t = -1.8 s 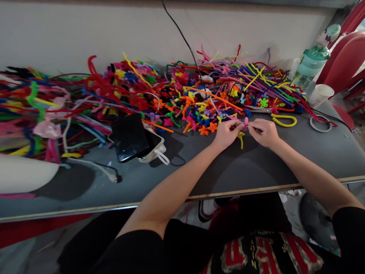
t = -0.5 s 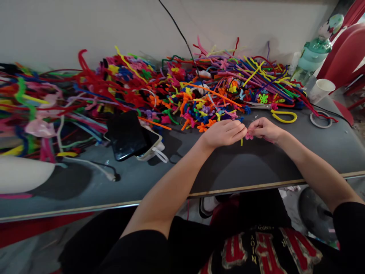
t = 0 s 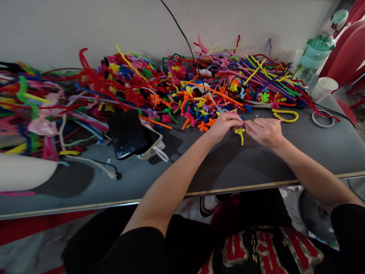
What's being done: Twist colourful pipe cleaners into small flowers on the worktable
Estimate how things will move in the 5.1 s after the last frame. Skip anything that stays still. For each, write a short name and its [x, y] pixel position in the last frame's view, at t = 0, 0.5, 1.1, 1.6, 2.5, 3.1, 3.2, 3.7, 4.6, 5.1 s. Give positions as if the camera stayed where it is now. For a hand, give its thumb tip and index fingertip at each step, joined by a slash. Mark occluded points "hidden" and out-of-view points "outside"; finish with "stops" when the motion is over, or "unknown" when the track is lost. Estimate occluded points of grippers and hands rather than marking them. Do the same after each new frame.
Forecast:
left hand: [244, 123]/[243, 127] [243, 114]/[243, 118] [246, 124]/[247, 126] [246, 125]/[247, 127] [248, 122]/[247, 124] [250, 125]/[248, 127] [250, 124]/[248, 126] [248, 120]/[247, 120] [251, 123]/[249, 124] [248, 121]/[246, 122]
right hand: [246, 126]/[246, 129] [246, 123]/[246, 126] [247, 125]/[247, 128] [247, 128]/[247, 130] [246, 125]/[247, 128] [246, 128]/[248, 130] [246, 128]/[248, 130] [246, 120]/[246, 124] [246, 119]/[247, 121] [248, 124]/[241, 122]

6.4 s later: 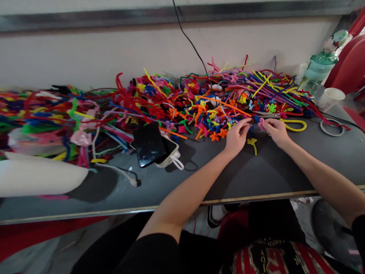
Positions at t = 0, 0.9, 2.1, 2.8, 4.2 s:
pink pipe cleaner flower: [261, 123] [255, 131] stops
left hand: [250, 125]/[253, 121] [255, 134]/[256, 128] [254, 130]/[253, 129] [255, 129]/[254, 132] [256, 129]/[251, 129]
right hand: [259, 123]/[260, 130] [254, 130]/[256, 135] [253, 132]/[248, 120] [261, 130]/[250, 124] [257, 130]/[253, 131]

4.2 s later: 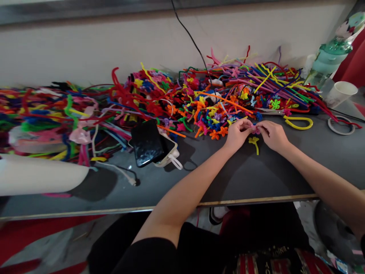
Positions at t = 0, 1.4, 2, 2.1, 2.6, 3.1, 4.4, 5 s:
pink pipe cleaner flower: [255, 130] [258, 131] [262, 129] [261, 132] [267, 142] [265, 137] [257, 127] [264, 136]
left hand: [259, 127]/[253, 126] [254, 129]/[253, 135] [254, 128]/[259, 126] [253, 130]/[259, 129] [258, 140]/[265, 140] [258, 139]/[263, 141] [256, 122]/[256, 125] [266, 136]/[264, 140]
right hand: [260, 127]/[255, 129] [259, 134]/[256, 133] [259, 127]/[259, 133] [259, 129]/[260, 135] [264, 142]/[265, 144] [262, 142]/[264, 142] [259, 125]/[257, 127] [267, 119]/[265, 116]

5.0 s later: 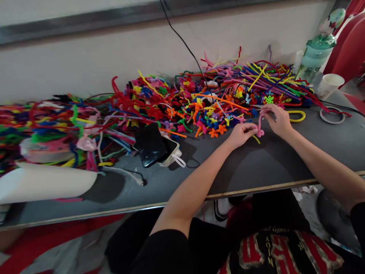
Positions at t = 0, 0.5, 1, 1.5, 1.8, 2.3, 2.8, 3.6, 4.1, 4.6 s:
pink pipe cleaner flower: [260, 131] [256, 126] [254, 122] [254, 123] [252, 122] [251, 123] [251, 124] [251, 121] [250, 117] [257, 127]
left hand: [261, 130]/[260, 134] [258, 126]/[257, 129] [252, 123]/[252, 120] [252, 120]/[253, 119] [252, 120]/[253, 122] [252, 122]/[253, 126] [253, 120]/[252, 125] [251, 117]/[250, 120] [248, 116]/[250, 118] [252, 127]/[255, 123]
right hand: [261, 114]/[259, 112] [256, 122]/[253, 124] [258, 122]/[252, 124] [254, 128]/[252, 125] [251, 123]/[251, 115] [252, 123]/[249, 120] [255, 127]/[248, 119] [249, 127]/[249, 116] [251, 119]/[250, 120] [255, 127]/[256, 131]

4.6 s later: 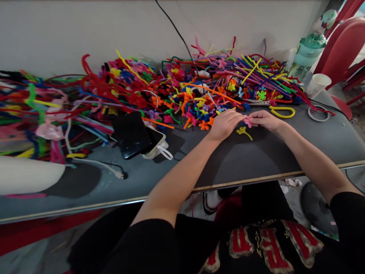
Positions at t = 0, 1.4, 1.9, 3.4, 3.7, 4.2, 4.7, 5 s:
pink pipe cleaner flower: [248, 121] [248, 120] [245, 119] [242, 115] [242, 118] [244, 112] [245, 117] [243, 117]
left hand: [244, 121]/[246, 118] [247, 119]/[247, 120] [245, 114]/[245, 120] [247, 120]/[243, 107] [246, 119]/[244, 112] [246, 118]/[243, 107] [243, 114]/[242, 113] [243, 113]/[243, 113]

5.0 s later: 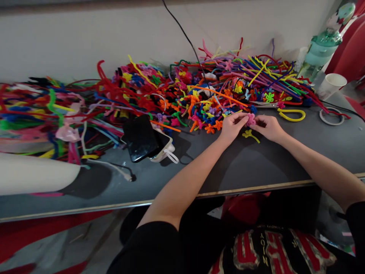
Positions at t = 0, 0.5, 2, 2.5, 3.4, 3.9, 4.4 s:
left hand: [250, 116]/[250, 116] [251, 118]/[251, 119] [251, 122]/[253, 121] [251, 121]/[252, 120] [247, 114]/[247, 112] [253, 120]/[253, 122] [251, 120]/[249, 127]
right hand: [249, 125]/[251, 126] [250, 124]/[250, 115] [255, 120]/[250, 121] [255, 120]/[251, 115] [252, 121]/[251, 115] [253, 117]/[251, 116] [252, 117]/[246, 116]

